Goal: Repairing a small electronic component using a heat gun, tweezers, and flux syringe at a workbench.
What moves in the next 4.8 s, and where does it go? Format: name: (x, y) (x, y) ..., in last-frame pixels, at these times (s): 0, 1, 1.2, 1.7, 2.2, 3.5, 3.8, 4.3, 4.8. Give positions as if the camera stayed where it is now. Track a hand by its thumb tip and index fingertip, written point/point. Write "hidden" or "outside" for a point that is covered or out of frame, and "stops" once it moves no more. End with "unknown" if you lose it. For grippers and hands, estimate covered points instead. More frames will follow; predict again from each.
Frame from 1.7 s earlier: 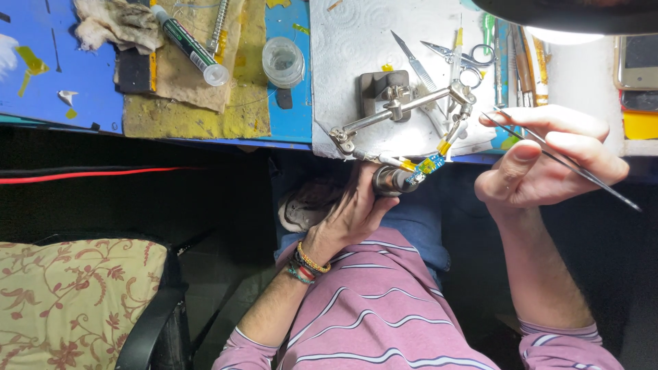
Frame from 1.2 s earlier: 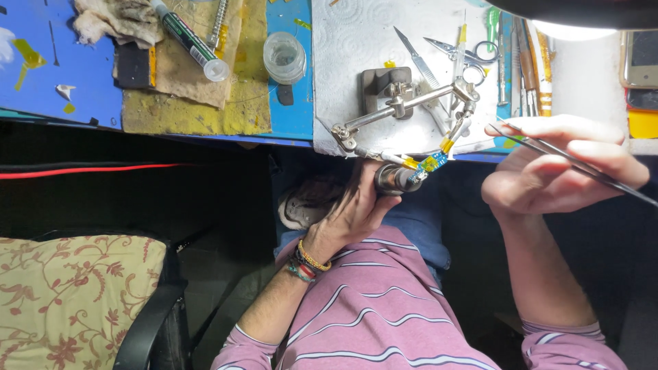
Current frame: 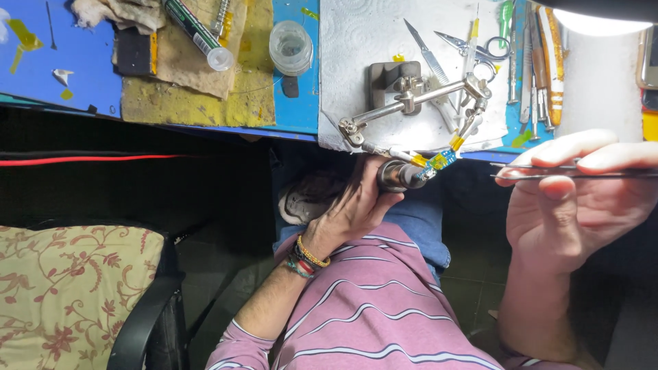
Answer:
black curved tweezers: (578, 173) (555, 215) (554, 224) (520, 240) (501, 245) (502, 249) (494, 249) (478, 243) (476, 241)
right hand: (556, 178)/(591, 169) (517, 208)/(545, 205) (511, 201)/(544, 207) (506, 216)/(522, 232) (475, 226)/(501, 242) (475, 233)/(504, 246) (468, 230)/(495, 246) (456, 230)/(472, 241) (455, 228)/(469, 239)

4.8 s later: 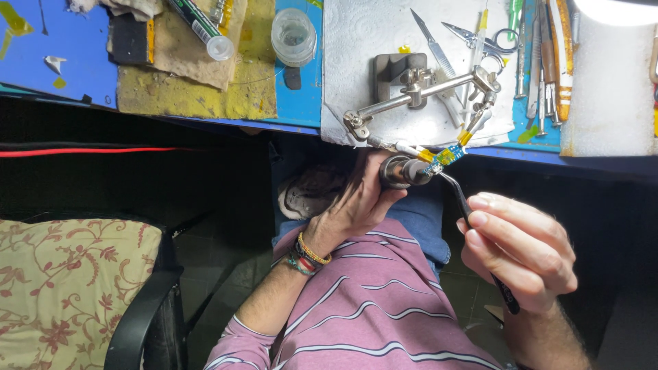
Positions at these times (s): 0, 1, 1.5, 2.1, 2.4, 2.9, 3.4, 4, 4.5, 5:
black curved tweezers: (482, 239) (480, 238) (479, 238) (483, 241) (480, 238) (479, 239) (502, 246) stops
right hand: (461, 226)/(475, 237) (460, 225)/(472, 236) (458, 226)/(472, 235) (461, 229)/(477, 239) (459, 225)/(473, 234) (459, 226)/(473, 235) (476, 231)/(501, 246) stops

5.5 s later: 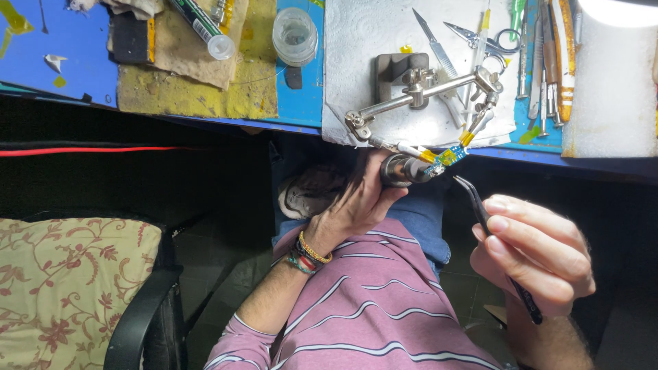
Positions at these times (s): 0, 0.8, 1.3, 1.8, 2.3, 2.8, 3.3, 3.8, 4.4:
black curved tweezers: (501, 247) (500, 248) (497, 246) (497, 247) (488, 242) (486, 241) stops
right hand: (474, 229)/(500, 245) (474, 230)/(498, 245) (471, 229)/(496, 246) (473, 229)/(498, 245) (465, 226)/(483, 239) (462, 227)/(480, 238) stops

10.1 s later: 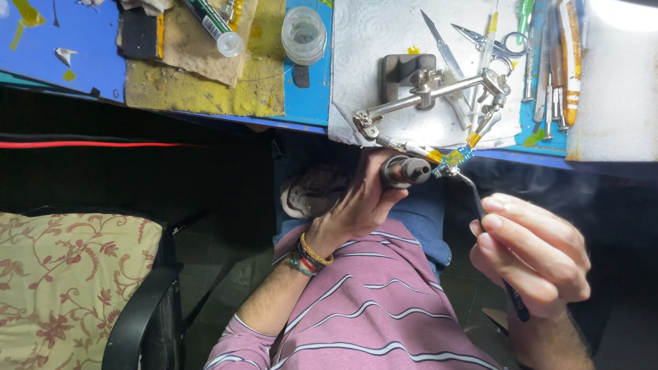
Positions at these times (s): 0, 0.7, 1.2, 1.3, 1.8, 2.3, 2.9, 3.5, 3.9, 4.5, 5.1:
black curved tweezers: (495, 244) (616, 151) (550, 58) (538, 42) (589, 142) hidden hidden hidden hidden (605, 128) (608, 114)
heat gun: (398, 172) (328, 217) (330, 220) (331, 220) (337, 227) (533, 261) hidden hidden hidden hidden hidden
small blue circuit board with yellow tape: (454, 159) (454, 159) (454, 159) (454, 159) (454, 159) (454, 159) (454, 159) (454, 159) (454, 159) (454, 159) (479, 149)
tiny silver connector: (453, 171) (561, 70) (480, 19) (471, 6) outside stops
left hand: (401, 193)/(395, 154) (326, 236)/(352, 199) (329, 242)/(356, 207) (330, 244)/(357, 207) (338, 254)/(364, 215) (524, 297)/(544, 248) (494, 310)/(521, 293) (418, 252)/(435, 233) (326, 180)/(335, 172) (372, 92)/(405, 42) (419, 67)/(450, 58)
right hand: (475, 230)/(492, 242) (592, 124)/(621, 138) (522, 35)/(533, 41) (503, 28)/(519, 26) (563, 124)/(583, 126) (459, 269)/(489, 235) unknown

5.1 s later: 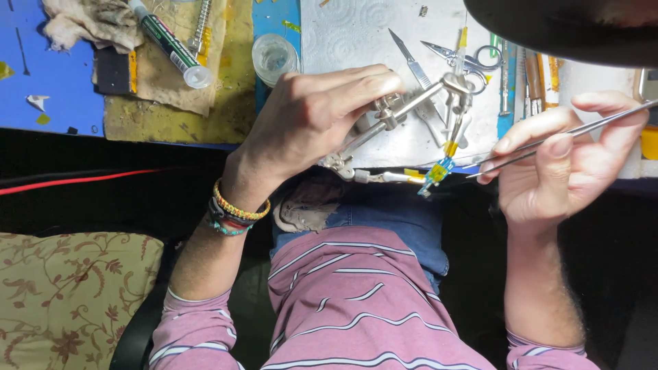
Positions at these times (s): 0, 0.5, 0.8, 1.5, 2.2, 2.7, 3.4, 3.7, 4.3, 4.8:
black curved tweezers: (563, 137) (568, 123) (576, 120) (550, 149) (528, 166) (522, 166) stops
metal helping-hands clamp stand: (389, 117) (361, 102) (360, 99) (361, 102) stops
small blue circuit board with yellow tape: (438, 174) (442, 118) (444, 103) (442, 113) stops
left hand: (372, 95)/(400, 87) (323, 91)/(357, 68) (334, 90)/(351, 64) (326, 83)/(356, 68) stops
right hand: (556, 136)/(582, 112) (574, 110)/(593, 109) (560, 119)/(594, 107) (508, 136)/(541, 135) (489, 150)/(522, 150) (485, 150)/(523, 149) stops

